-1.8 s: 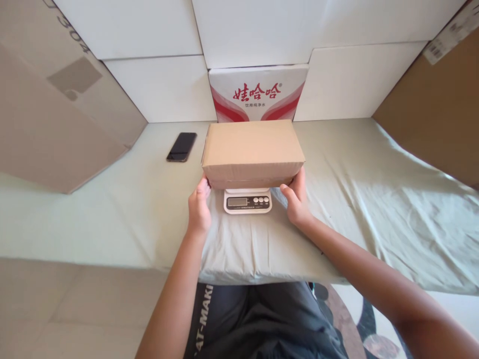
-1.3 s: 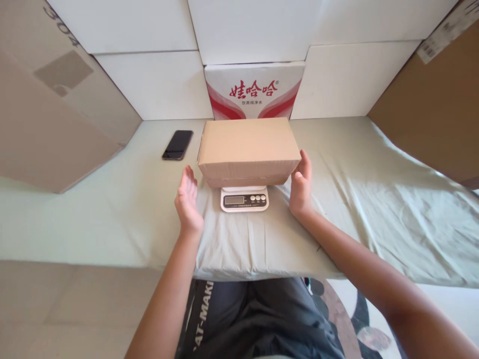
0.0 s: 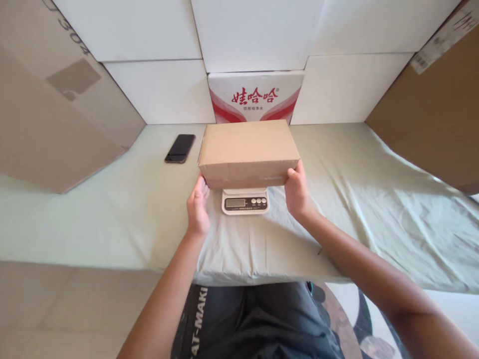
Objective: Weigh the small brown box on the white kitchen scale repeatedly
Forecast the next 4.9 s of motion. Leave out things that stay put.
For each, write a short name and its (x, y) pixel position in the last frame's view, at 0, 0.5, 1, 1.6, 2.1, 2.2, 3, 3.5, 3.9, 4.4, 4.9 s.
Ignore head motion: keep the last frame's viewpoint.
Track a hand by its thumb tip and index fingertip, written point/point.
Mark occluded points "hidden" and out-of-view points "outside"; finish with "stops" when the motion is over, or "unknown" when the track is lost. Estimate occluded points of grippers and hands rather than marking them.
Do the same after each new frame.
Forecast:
small brown cardboard box: (249, 155) (247, 126) (243, 134) (245, 133) (246, 123) (249, 135) (249, 155) stops
left hand: (195, 189)/(204, 169) (208, 145)/(216, 137) (205, 147)/(210, 139) (216, 149)/(217, 140) (215, 172)/(208, 142) (212, 189)/(200, 157) (220, 198)/(205, 170) (219, 197)/(205, 169) (219, 198)/(205, 170) (219, 197)/(206, 170) (214, 194)/(201, 168)

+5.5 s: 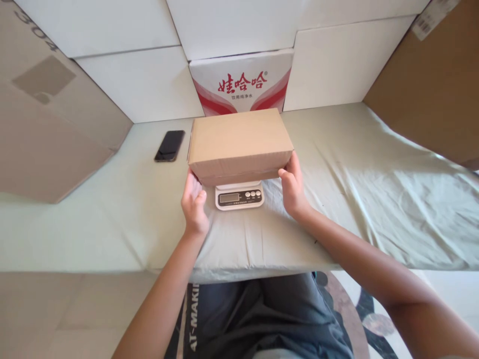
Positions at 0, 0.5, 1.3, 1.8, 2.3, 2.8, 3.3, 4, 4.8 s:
small brown cardboard box: (239, 148) (239, 146) (231, 122) (232, 123) (231, 121) (231, 125) (236, 146) stops
left hand: (205, 190)/(194, 163) (206, 189)/(197, 163) (187, 135)/(199, 129) unknown
right hand: (278, 168)/(278, 141) (274, 170)/(275, 143) (259, 129)/(257, 117) (263, 128)/(269, 115) (256, 133)/(257, 121) (263, 151)/(265, 124) (271, 170)/(271, 145) (272, 171)/(272, 147) (271, 169)/(269, 151)

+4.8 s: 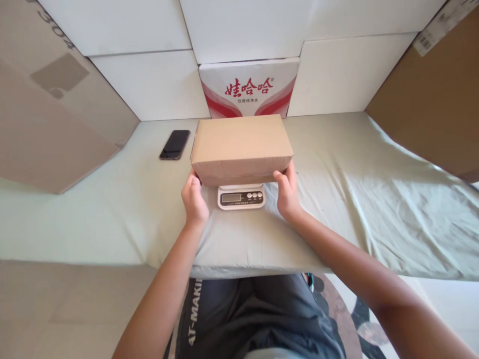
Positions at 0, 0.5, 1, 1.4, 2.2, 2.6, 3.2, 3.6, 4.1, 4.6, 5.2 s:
small brown cardboard box: (242, 151) (245, 126) (240, 122) (240, 128) (242, 128) (243, 128) (243, 127) (242, 128) (235, 122) (244, 149) (243, 151)
left hand: (193, 175)/(202, 164) (184, 145)/(205, 141) unknown
right hand: (273, 171)/(272, 154) (278, 152)/(282, 130) (263, 135)/(266, 121) (263, 137)/(265, 126) (264, 139)/(264, 128) (264, 139)/(265, 129) (264, 139)/(265, 128) (263, 139)/(265, 127) (263, 148)/(267, 127) (270, 175)/(276, 149) (278, 171)/(297, 141)

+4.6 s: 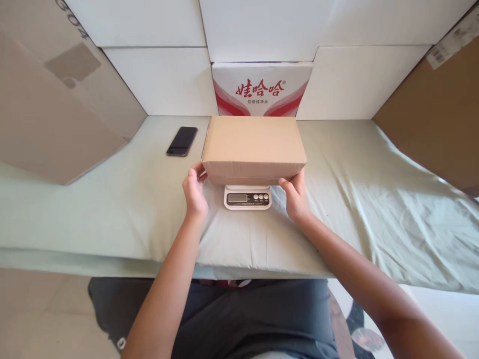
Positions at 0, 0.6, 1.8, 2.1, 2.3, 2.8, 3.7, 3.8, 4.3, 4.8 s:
left hand: (188, 167)/(206, 162) (187, 166)/(201, 158) (187, 164)/(204, 160) (189, 163)/(207, 160) (187, 163)/(205, 159) (189, 163)/(207, 159) (196, 161)/(210, 156) (200, 164)/(213, 157) (204, 167)/(216, 164) (201, 165)/(214, 170)
right hand: (279, 178)/(285, 152) (287, 175)/(307, 146) (273, 194)/(290, 170) (268, 193)/(275, 183) (263, 193)/(274, 180) (256, 194)/(272, 178) (282, 180)/(287, 162) (281, 183)/(285, 167) (283, 185)/(287, 168) (283, 184)/(285, 172)

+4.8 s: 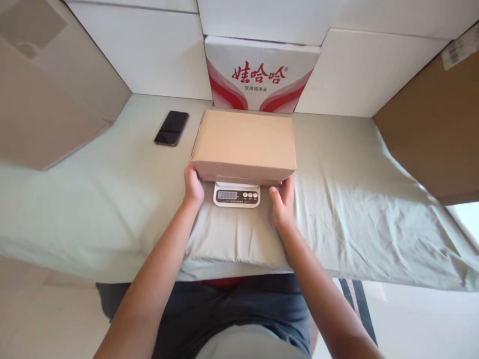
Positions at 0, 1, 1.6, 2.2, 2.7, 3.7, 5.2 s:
left hand: (190, 160)/(205, 164) (190, 158)/(208, 159) (180, 165)/(196, 147) (180, 165)/(199, 150) (182, 165)/(199, 151) (185, 158)/(198, 158) (189, 167)/(202, 158)
right hand: (272, 186)/(276, 172) (270, 183)/(278, 166) (273, 187)/(284, 160) (283, 183)/(296, 158) (283, 183)/(290, 159) (284, 181)/(287, 161) (284, 185)/(282, 158)

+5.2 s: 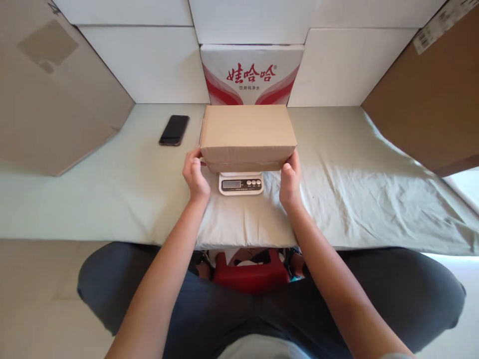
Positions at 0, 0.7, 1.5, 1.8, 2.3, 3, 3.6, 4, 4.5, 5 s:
small brown cardboard box: (248, 139) (247, 109) (247, 99) (244, 102) (241, 114) (240, 117) (240, 116) (240, 117) (240, 116) (239, 99)
left hand: (195, 157)/(205, 151) (200, 126)/(210, 122) (202, 126)/(211, 117) (203, 126)/(212, 116) (200, 126)/(213, 122) (201, 126)/(214, 126) (200, 124)/(212, 120) (199, 125)/(212, 121) (201, 125)/(212, 122) (188, 128)/(200, 116)
right hand: (284, 163)/(280, 141) (281, 127)/(278, 107) (281, 121)/(280, 104) (273, 124)/(274, 110) (268, 128)/(269, 115) (266, 130)/(269, 115) (263, 131)/(265, 116) (261, 131)/(264, 116) (259, 132)/(264, 116) (264, 130)/(275, 104)

